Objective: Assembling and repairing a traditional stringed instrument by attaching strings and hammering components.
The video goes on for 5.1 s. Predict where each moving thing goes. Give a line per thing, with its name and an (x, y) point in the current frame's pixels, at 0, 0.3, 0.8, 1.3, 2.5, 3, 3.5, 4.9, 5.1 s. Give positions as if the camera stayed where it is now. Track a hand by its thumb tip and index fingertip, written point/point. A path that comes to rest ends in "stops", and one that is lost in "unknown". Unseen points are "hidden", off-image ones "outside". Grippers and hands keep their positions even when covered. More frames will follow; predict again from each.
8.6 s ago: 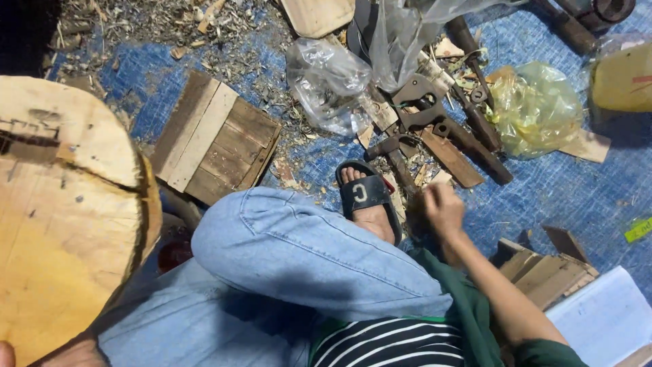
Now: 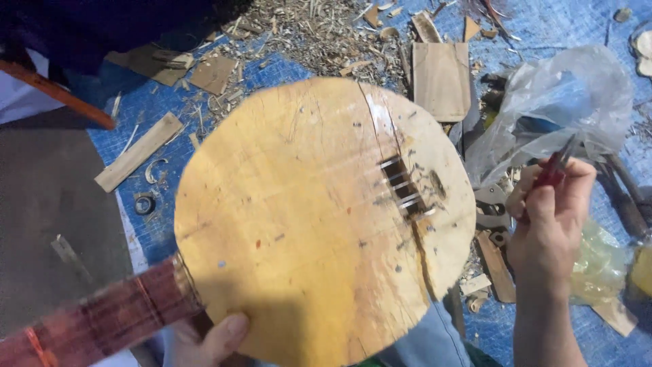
round wooden lute with red neck: (301, 224) (208, 153) (284, 142) (301, 149) (298, 140) (292, 138) (293, 138) stops
red-handled pliers: (555, 166) (496, 157) (402, 194) (400, 200) (394, 198) stops
claw hammer: hidden hidden hidden hidden (429, 202) (448, 238) (447, 229) (362, 112) (360, 117)
left hand: (236, 317)/(210, 267) (157, 248)/(149, 214) (268, 176)/(258, 163) (279, 180)/(270, 170) (353, 162)/(339, 128) (354, 157)/(338, 125) (354, 156)/(337, 122) (226, 187)/(224, 180) (233, 189)/(221, 183)
right hand: (541, 182)/(550, 172) (487, 167)/(493, 159) (395, 202)/(403, 194) (397, 207)/(407, 198) (379, 148)/(381, 140) (458, 256)/(461, 257) (443, 255)/(454, 257) (374, 131)/(385, 133) (372, 135)/(381, 132)

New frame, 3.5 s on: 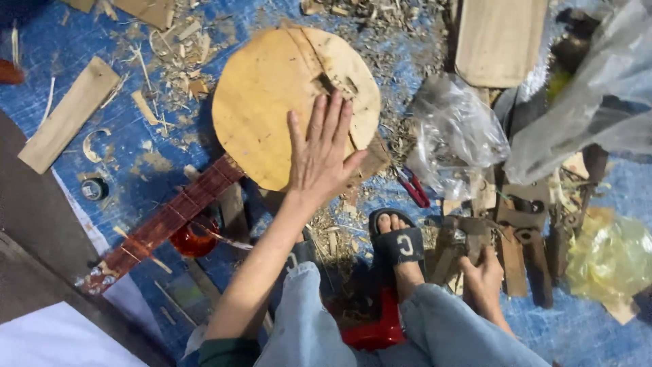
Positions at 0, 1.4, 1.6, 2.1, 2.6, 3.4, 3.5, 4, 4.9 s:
round wooden lute with red neck: (283, 118) (287, 121) (289, 122) (290, 120) (288, 120) (269, 123) (270, 122) (264, 122) (272, 125)
claw hammer: (475, 236) (398, 117) (394, 123) (380, 133) (377, 131) (382, 138) (378, 137) (378, 136) (387, 141)
left hand: (369, 152)/(348, 102) (192, 194)/(189, 178) (203, 190)/(186, 181) (191, 188)/(190, 178) (192, 187)/(188, 179) (200, 177)/(195, 150) (206, 174)/(198, 150) (236, 190)/(226, 195) (337, 115)/(336, 113)
right hand: (462, 261)/(474, 263) (408, 134)/(421, 128) (404, 140)/(415, 126) (393, 146)/(397, 146) (391, 147)/(399, 147) (390, 154)/(404, 153) (391, 153)/(403, 145) (392, 150)/(401, 148) (394, 153)/(407, 172)

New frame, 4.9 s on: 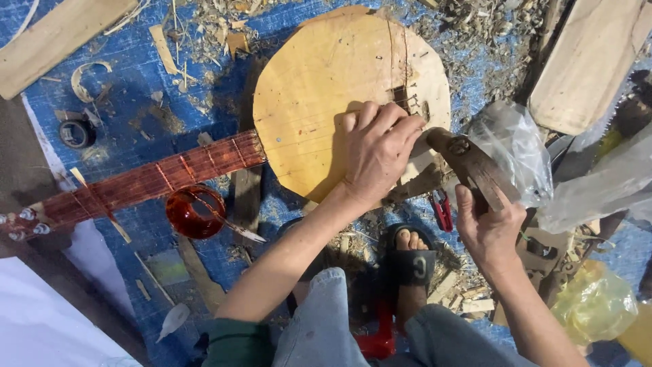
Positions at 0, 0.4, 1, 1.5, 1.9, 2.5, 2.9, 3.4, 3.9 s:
claw hammer: (476, 175) (473, 175) (473, 173) (472, 173) (468, 172) (469, 173) (466, 173) stops
left hand: (419, 128)/(423, 126) (417, 129)/(424, 129) (411, 127)/(418, 129) (412, 129)/(418, 129) (400, 146)/(419, 122) (395, 150)/(418, 122) (389, 148)/(415, 120) (415, 149)/(418, 102) (418, 152)/(410, 100)
right hand: (463, 183)/(468, 204) (458, 188)/(465, 201) (457, 185)/(462, 195) (457, 183)/(461, 191) (457, 191)/(461, 194) (457, 191)/(461, 198) (459, 181)/(464, 174) (454, 187)/(460, 202) (457, 192)/(456, 196)

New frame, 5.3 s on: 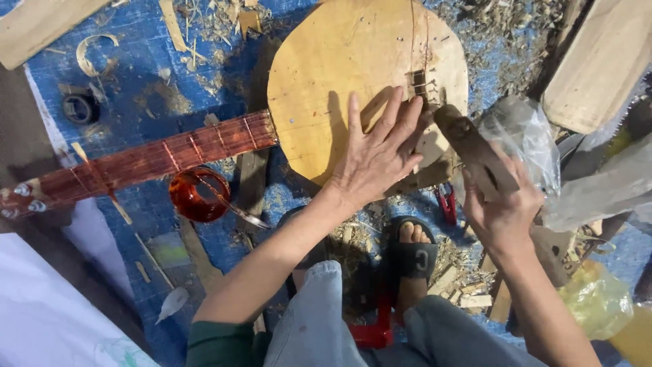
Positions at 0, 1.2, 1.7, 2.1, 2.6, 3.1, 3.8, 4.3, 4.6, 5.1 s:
claw hammer: (481, 156) (517, 165) (502, 170) (499, 166) (498, 168) (498, 166) (520, 172) (489, 164) (498, 160) (497, 160)
left hand: (425, 164)/(421, 118) (433, 156)/(439, 109) (422, 142)/(444, 96) (427, 150)/(446, 102) (414, 147)/(421, 118) (427, 159)/(415, 127) (425, 163)/(432, 121) (418, 159)/(440, 113) (421, 156)/(439, 107) (419, 155)/(438, 108)
right hand: (486, 177)/(486, 144) (496, 181)/(496, 183) (484, 182)/(490, 187) (480, 179)/(489, 191) (479, 179)/(484, 173) (490, 181)/(503, 161) (498, 185)/(501, 181) (475, 177)/(479, 175) (480, 174)/(489, 188) (480, 173)/(492, 197)

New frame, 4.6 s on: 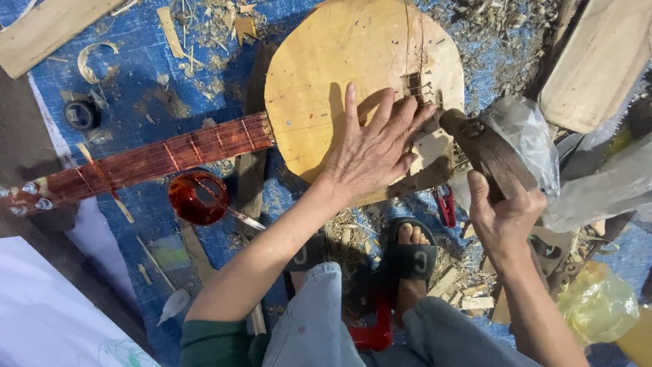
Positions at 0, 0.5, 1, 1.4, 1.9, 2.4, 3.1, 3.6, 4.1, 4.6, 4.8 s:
claw hammer: (492, 157) (491, 157) (485, 157) (486, 157) (488, 126) (506, 116) (481, 160) (480, 157) (496, 127) (549, 127) (540, 141)
left hand: (416, 154)/(432, 105) (414, 154)/(431, 105) (421, 152)/(435, 97) (423, 158)/(435, 86) (420, 161)/(420, 87) (418, 159)/(418, 86) (432, 82)/(422, 78) (416, 108)/(417, 52) (419, 118)/(411, 59) (410, 115)/(409, 60) (410, 112)/(424, 75)
right hand: (474, 171)/(484, 186) (474, 170)/(487, 194) (468, 171)/(478, 186) (469, 170)/(483, 187) (479, 135)/(480, 120) (493, 129)/(497, 111) (469, 170)/(476, 159) (470, 170)/(475, 177) (489, 142)/(494, 127) (520, 140)/(526, 126) (511, 157)/(516, 144)

